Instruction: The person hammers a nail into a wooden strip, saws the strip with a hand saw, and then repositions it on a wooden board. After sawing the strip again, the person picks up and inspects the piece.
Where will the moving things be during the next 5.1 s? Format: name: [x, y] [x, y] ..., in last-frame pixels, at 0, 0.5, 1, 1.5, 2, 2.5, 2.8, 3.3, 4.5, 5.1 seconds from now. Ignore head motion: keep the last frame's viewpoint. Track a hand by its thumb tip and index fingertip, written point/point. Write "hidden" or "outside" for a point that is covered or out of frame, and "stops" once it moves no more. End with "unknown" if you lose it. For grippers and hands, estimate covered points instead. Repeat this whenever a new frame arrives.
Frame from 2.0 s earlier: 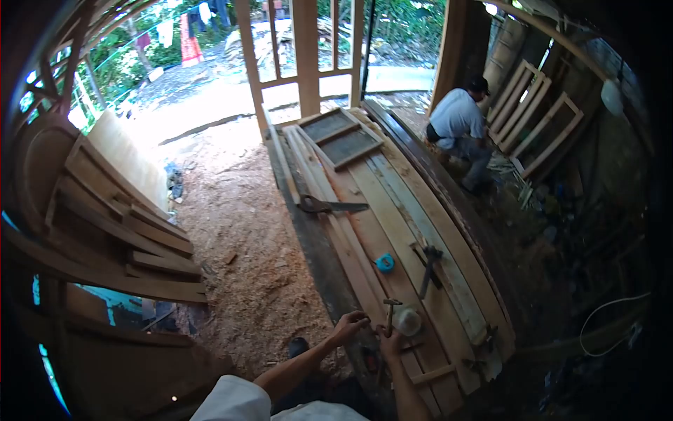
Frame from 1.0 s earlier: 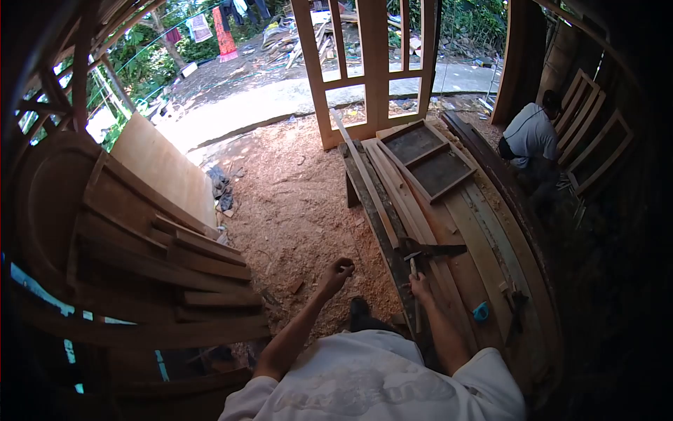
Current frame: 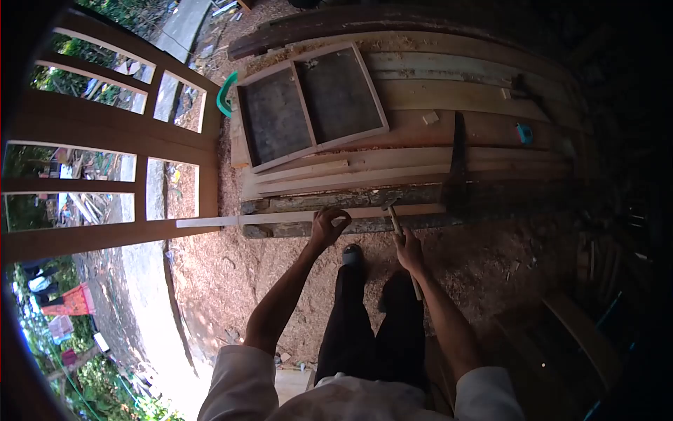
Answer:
wooden-handled hammer: [397, 227] [381, 234] [376, 230] [353, 243] [350, 238] [349, 237] [349, 236] [349, 235] [364, 230] [397, 169]
left hand: [347, 220]/[346, 216] [341, 225]/[345, 219] [341, 227]/[343, 220] [341, 223]/[340, 216] [340, 221]/[336, 211] [341, 221]/[335, 211] [340, 220]/[334, 212] [340, 221]/[335, 211] [341, 223]/[341, 209] [398, 180]/[393, 177]
right hand: [396, 236]/[399, 232] [376, 241]/[381, 237] [370, 237]/[376, 234] [351, 252]/[354, 252] [346, 248]/[351, 248] [346, 248]/[351, 247] [348, 247]/[353, 247] [351, 246]/[355, 246] [359, 245]/[368, 234] [395, 188]/[401, 180]

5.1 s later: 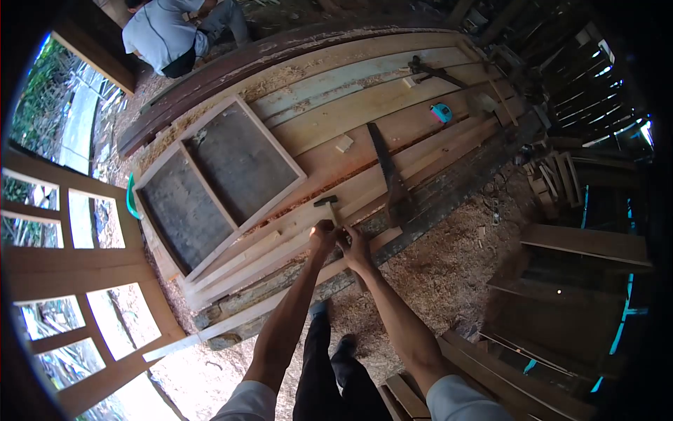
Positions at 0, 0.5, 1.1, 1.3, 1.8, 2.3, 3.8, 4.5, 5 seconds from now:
hand saw: [389, 175] [390, 173] [341, 301] [281, 352] [212, 398] [209, 362] [212, 369] [207, 367] [207, 375]
long pale wooden strip: [279, 300] [279, 300] [279, 300] [279, 300] [279, 300] [279, 300] [234, 296] [228, 303] [228, 299]
left hand: [339, 227]/[333, 225] [398, 217]/[386, 215] [376, 336]/[370, 329] [326, 368]/[327, 360] [231, 413]/[235, 406] [185, 362]/[186, 361] [194, 325]/[189, 320] [192, 335]/[190, 331] [196, 334]/[192, 330]
right hand: [341, 237]/[343, 225] [402, 208]/[412, 206] [393, 325]/[386, 319] [328, 382]/[320, 366] [222, 410]/[236, 416] [228, 385]/[236, 387] [236, 395]/[242, 401] [229, 393]/[238, 398] [226, 399]/[235, 404]

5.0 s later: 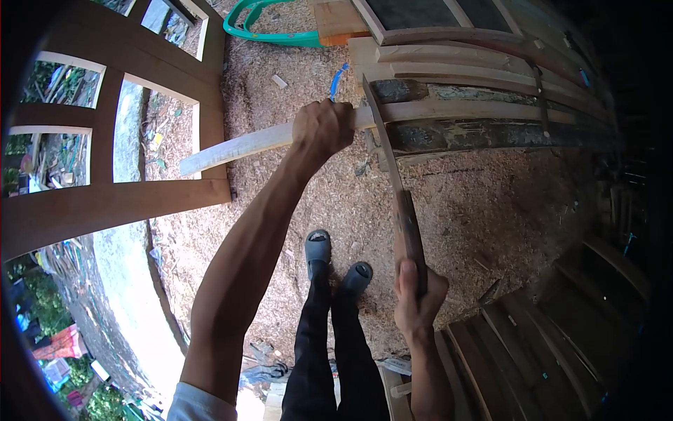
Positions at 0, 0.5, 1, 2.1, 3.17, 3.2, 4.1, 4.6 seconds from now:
hand saw: [395, 177] [386, 144] [387, 150] [380, 132] [388, 155] [386, 143] [374, 115] [375, 120]
left hand: [348, 122]/[343, 114] [347, 128]/[345, 120] [344, 124]/[343, 118] [345, 127]/[345, 117] [344, 119]/[343, 116] [344, 120]/[343, 116] [341, 128]/[341, 119] [345, 137]/[333, 122]
right hand: [405, 257]/[396, 280] [399, 203]/[398, 237] [398, 220]/[396, 247] [385, 186]/[383, 215] [390, 214]/[385, 247] [389, 205]/[385, 240] [377, 185]/[374, 204] [381, 174]/[382, 213]

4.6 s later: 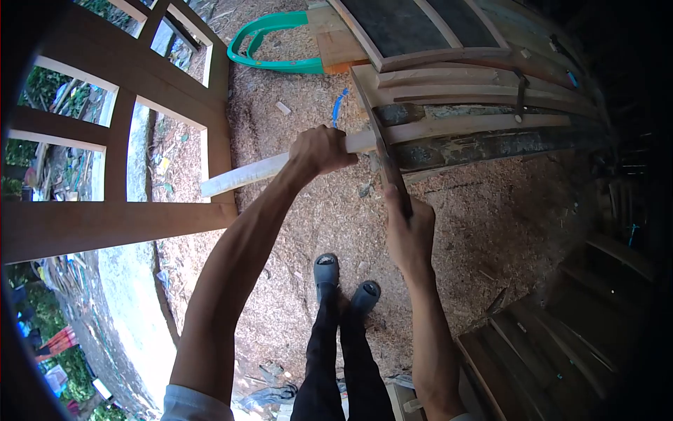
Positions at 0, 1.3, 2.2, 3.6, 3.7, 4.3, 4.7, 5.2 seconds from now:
hand saw: [380, 142] [381, 129] [425, 97] [417, 102] [413, 106] [405, 141] [403, 145] [401, 164]
long pale wooden strip: [392, 135] [404, 133] [435, 126] [423, 128] [422, 131] [422, 129] [411, 131] [402, 134]
left hand: [352, 159]/[340, 146] [352, 158]/[340, 148] [338, 165]/[330, 136] [354, 150]/[331, 146] [359, 151]/[336, 146] [370, 141]/[350, 145] [379, 139]/[362, 145] [382, 131]/[360, 153]
right hand: [388, 188]/[390, 224] [395, 144]/[401, 186] [450, 163]/[458, 199] [444, 163]/[452, 197] [439, 162]/[443, 194] [433, 205]/[432, 224] [420, 207]/[410, 224] [418, 223]/[418, 242]

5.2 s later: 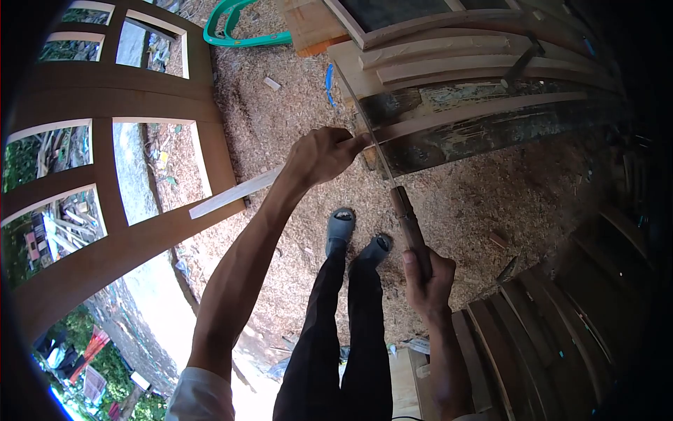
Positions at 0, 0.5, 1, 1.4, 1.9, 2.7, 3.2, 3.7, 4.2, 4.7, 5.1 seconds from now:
hand saw: [390, 177] [381, 153] [394, 188] [415, 173] [397, 164] [382, 133] [393, 155] [390, 184] [381, 164] [378, 160] [387, 175]
long pale wooden strip: [392, 132] [389, 132] [391, 129] [385, 133] [376, 138] [398, 128] [396, 129] [389, 130] stops
left hand: [366, 134]/[346, 156] [369, 136]/[346, 154] [367, 142]/[348, 148] [360, 156]/[349, 136] [352, 157]/[350, 131] [353, 154]/[348, 128] [362, 139]/[339, 148] [348, 138]/[348, 136] [358, 139]/[349, 142] [362, 140]/[342, 144] [356, 136]/[347, 138]
right hand: [406, 251]/[407, 263] [394, 227]/[395, 244] [408, 269]/[407, 287] [435, 263]/[426, 284] [416, 247]/[413, 271] [416, 204]/[412, 235] [416, 234]/[411, 261] [400, 261]/[396, 272] [390, 240]/[389, 263] [390, 225]/[388, 249] [399, 254]/[399, 275]

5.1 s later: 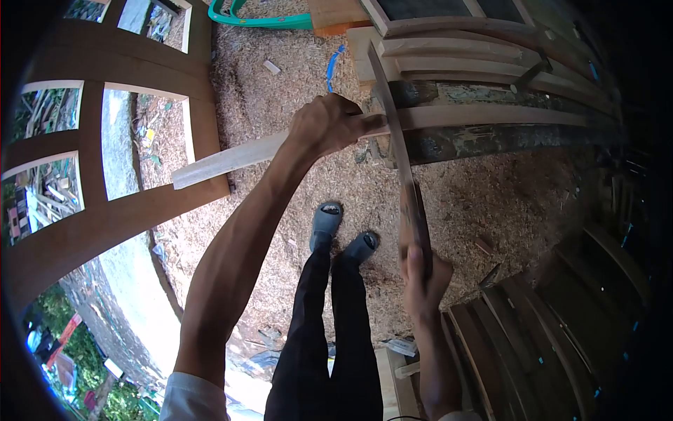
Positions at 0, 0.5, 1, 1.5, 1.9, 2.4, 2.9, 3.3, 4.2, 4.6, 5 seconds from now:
hand saw: [403, 162] [398, 135] [398, 133] [405, 152] [401, 134] [402, 143] [407, 187] [403, 157] [418, 223] [389, 118] [426, 160]
long pale wooden strip: [404, 119] [406, 118] [406, 119] [410, 119] [409, 120] [409, 120] [406, 119] [407, 120] [418, 118] [418, 117] [469, 116]
left hand: [370, 120]/[359, 122] [362, 123]/[360, 120] [372, 124]/[361, 122] [371, 143]/[368, 115] [368, 141]/[369, 116] [368, 142]/[367, 117] [364, 142]/[364, 119] [365, 142]/[365, 121] [368, 142]/[366, 116] [369, 144]/[364, 116] [355, 176]/[357, 144]
right hand: [412, 246]/[407, 269] [408, 205]/[405, 237] [410, 202]/[404, 232] [417, 226]/[408, 253] [410, 213]/[405, 239] [411, 214]/[404, 240] [417, 272]/[410, 289] [415, 229]/[407, 251] [424, 298]/[417, 310] [397, 185]/[393, 203] [438, 251]/[433, 269]

